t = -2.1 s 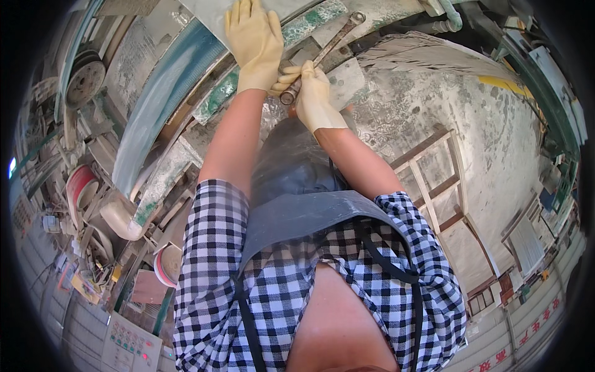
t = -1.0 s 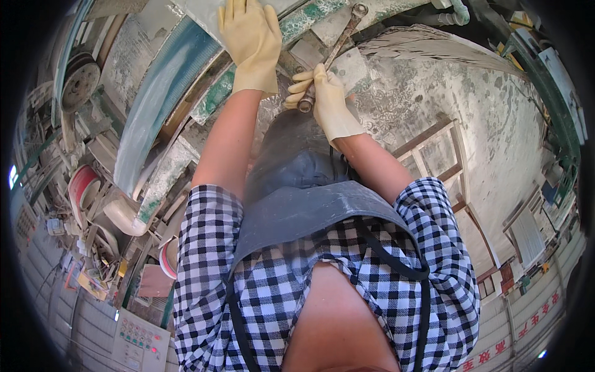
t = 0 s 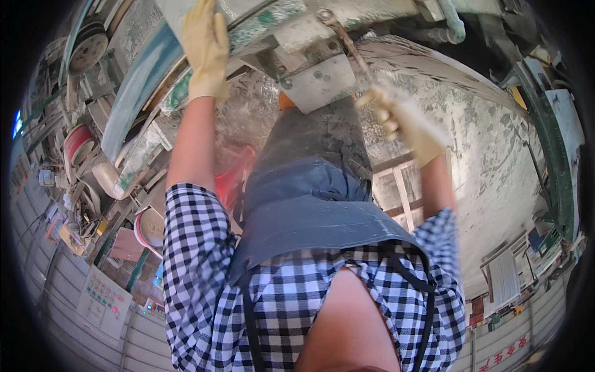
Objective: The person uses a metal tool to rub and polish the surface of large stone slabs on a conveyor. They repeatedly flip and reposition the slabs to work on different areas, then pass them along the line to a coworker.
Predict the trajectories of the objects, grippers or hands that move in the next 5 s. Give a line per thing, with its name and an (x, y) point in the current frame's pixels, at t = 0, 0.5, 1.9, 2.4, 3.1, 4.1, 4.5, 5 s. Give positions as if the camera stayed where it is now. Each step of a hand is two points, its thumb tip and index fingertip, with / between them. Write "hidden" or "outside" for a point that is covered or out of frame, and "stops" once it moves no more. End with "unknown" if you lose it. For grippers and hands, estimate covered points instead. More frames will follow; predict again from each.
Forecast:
metal ring wrench: (358, 59) (377, 41) (293, 54) (306, 66) (305, 64) (384, 44) (386, 44) (378, 54)
right hand: (371, 86)/(362, 104) (401, 61)/(407, 67) (278, 64)/(259, 69) (291, 76)/(268, 86) (291, 77)/(271, 85) (401, 60)/(410, 73) (402, 59)/(415, 73) (390, 78)/(398, 96)

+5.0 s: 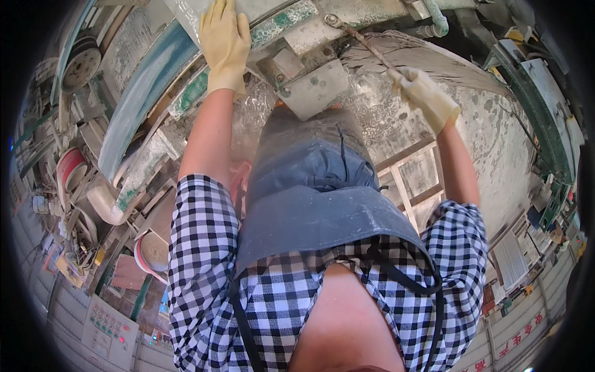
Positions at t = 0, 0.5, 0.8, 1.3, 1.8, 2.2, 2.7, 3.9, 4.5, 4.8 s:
metal ring wrench: (375, 53) (371, 57) (369, 56) (372, 55) (379, 34) (337, 73) (305, 62) (306, 64) (380, 47) (382, 48)
right hand: (387, 73)/(396, 89) (381, 78)/(385, 87) (379, 76)/(383, 91) (383, 73)/(389, 91) (374, 55)/(364, 70) (331, 85)/(319, 98) (294, 70)/(276, 80) (291, 75)/(274, 86) (392, 62)/(389, 67) (397, 61)/(404, 65)

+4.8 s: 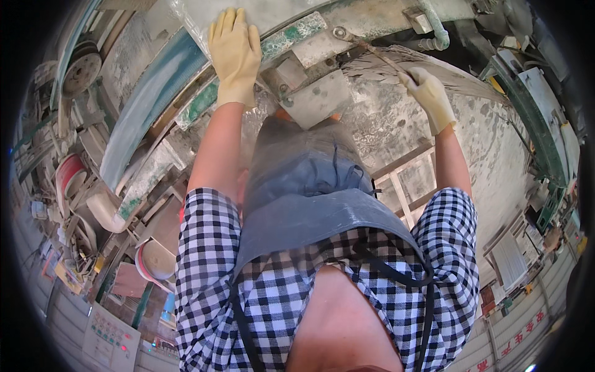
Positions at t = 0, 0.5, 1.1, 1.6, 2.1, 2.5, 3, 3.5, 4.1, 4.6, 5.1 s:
metal ring wrench: (385, 60) (357, 83) (337, 84) (387, 46) (380, 63) (375, 65) (380, 64) (382, 56) (345, 86) (315, 78) (352, 78)
right hand: (399, 73)/(405, 76) (355, 108)/(349, 116) (328, 103)/(320, 110) (408, 57)/(413, 50) (388, 82)/(393, 79) (390, 88)/(390, 90) (387, 77)/(394, 83) (392, 71)/(394, 82) (336, 101)/(330, 108) (302, 86)/(292, 92) (352, 99)/(343, 104)

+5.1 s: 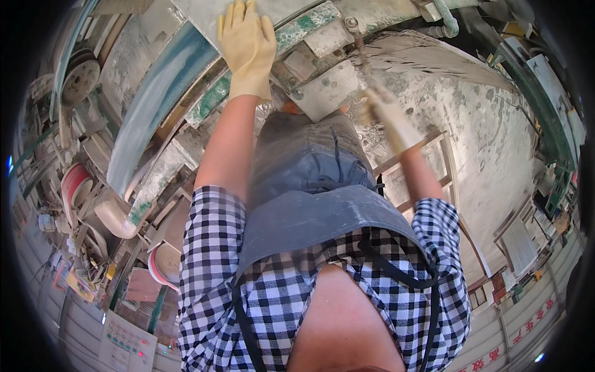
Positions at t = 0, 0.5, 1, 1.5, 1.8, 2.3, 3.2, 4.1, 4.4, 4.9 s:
metal ring wrench: (364, 67) (394, 41) (398, 37) (361, 76) (341, 73) (354, 70) (391, 42) (340, 71) (364, 66) (395, 39)
right hand: (366, 88)/(356, 94) (408, 54)/(416, 51) (397, 57)/(392, 67) (359, 94)/(350, 102) (331, 86)/(318, 95) (349, 91)/(340, 93) (407, 56)/(409, 61) (328, 88)/(326, 93) (365, 93)/(360, 92) (411, 47)/(419, 44)

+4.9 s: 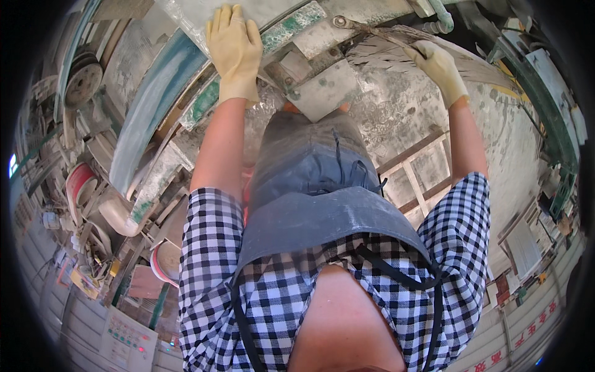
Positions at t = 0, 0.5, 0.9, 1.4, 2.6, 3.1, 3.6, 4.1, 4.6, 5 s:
metal ring wrench: (389, 37) (365, 74) (343, 72) (366, 63) (362, 65) (347, 71) (383, 64) (377, 62) (374, 72) (364, 70)
right hand: (405, 45)/(414, 41) (362, 95)/(357, 103) (340, 89)/(332, 97) (373, 82)/(367, 86) (364, 74)/(338, 92) (346, 75)/(324, 100) (383, 79)/(373, 89) (381, 71)/(392, 75) (381, 84)/(386, 82) (368, 76)/(354, 97)

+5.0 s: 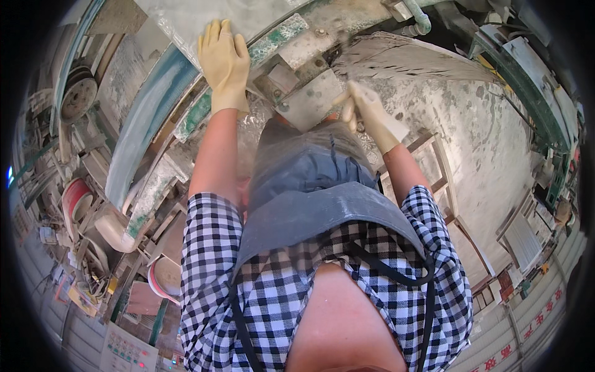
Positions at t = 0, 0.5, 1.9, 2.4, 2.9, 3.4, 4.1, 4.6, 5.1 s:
metal ring wrench: (347, 77) (353, 71) (362, 57) (262, 28) (254, 29) outside outside outside (406, 118)
polished grey stone slab: (218, 15) (218, 15) (218, 15) outside outside outside outside outside outside
left hand: (238, 33)/(228, 22) (238, 34)/(227, 21) (140, 27)/(148, 24) outside outside outside outside/(150, 0) outside/(147, 5) outside/(151, 1)
right hand: (351, 83)/(339, 104) (348, 77)/(337, 96) (339, 67)/(321, 81) (251, 50)/(254, 68) (247, 55)/(255, 72) outside outside outside (391, 123)/(380, 119)

